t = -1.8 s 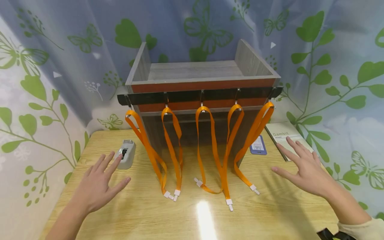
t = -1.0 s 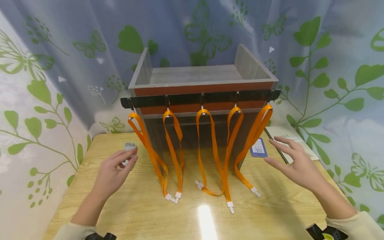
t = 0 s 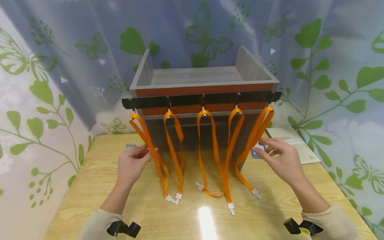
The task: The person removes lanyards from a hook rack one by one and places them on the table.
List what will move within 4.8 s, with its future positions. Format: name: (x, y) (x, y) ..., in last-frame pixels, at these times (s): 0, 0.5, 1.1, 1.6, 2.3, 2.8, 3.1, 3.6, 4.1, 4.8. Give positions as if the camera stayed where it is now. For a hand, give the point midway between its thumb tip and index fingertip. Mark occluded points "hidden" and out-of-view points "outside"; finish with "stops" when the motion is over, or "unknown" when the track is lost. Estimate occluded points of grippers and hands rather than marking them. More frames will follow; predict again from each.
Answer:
orange lanyard with white clip: (251, 143) (251, 143) (249, 143) (249, 143) (270, 140) (288, 141) (290, 154) (283, 167) (278, 175) (273, 174)
right hand: (253, 145) (246, 149) (245, 145) (247, 144) (278, 123) (296, 124) (299, 134) (291, 152) (280, 166) (276, 176)

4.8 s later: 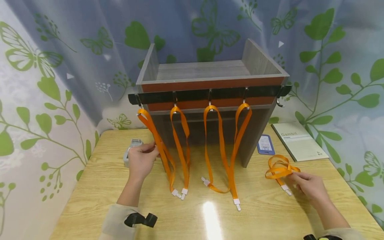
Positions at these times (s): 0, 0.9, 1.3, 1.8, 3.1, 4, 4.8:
orange lanyard with white clip: (281, 171) (288, 178) stops
right hand: (282, 172) (284, 164) (283, 156) (273, 150) (242, 149) (232, 150) (239, 144)

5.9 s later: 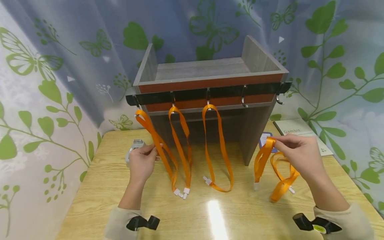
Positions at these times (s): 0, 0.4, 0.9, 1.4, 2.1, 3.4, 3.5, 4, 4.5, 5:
orange lanyard with white clip: (263, 157) (267, 164) (266, 168) (262, 173) (262, 182) (256, 185) stops
right hand: (267, 140) (271, 147) (270, 153) (264, 160) (262, 166) (258, 157) (257, 156) (251, 153) (239, 151) (230, 152)

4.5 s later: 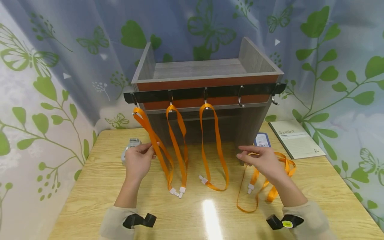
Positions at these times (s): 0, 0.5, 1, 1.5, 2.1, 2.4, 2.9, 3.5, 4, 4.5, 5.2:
orange lanyard with white clip: (211, 147) (211, 147) (211, 147) (208, 150) (207, 150) (206, 150) (211, 144) (234, 138) (226, 154) (221, 159) (228, 173)
right hand: (235, 151) (226, 151) (218, 151) (207, 156) (202, 156) (201, 157) (205, 153) (216, 144) (213, 153) (219, 160) (224, 172)

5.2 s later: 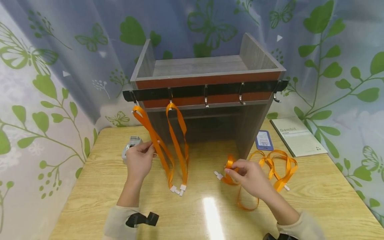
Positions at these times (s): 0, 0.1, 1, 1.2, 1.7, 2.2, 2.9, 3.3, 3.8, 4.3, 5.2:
orange lanyard with white clip: (229, 171) (229, 172) (225, 179) stops
left hand: (158, 141) (158, 141) (158, 141) (158, 141) (158, 141) (158, 141) (158, 141) (154, 141) (156, 143) (172, 138) (191, 136)
right hand: (224, 170) (224, 171) (222, 185) (222, 184) (222, 178) (225, 165) (244, 144) (249, 139) (252, 136) stops

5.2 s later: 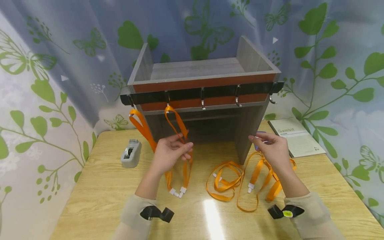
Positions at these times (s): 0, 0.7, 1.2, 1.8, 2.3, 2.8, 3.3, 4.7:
orange lanyard with white clip: (183, 143) (177, 145) (174, 146) (182, 160) (183, 167) (183, 180) (178, 186) (179, 188)
left hand: (189, 138) (184, 145) (177, 141) (175, 145) (174, 150) (176, 160) (174, 168) (166, 169)

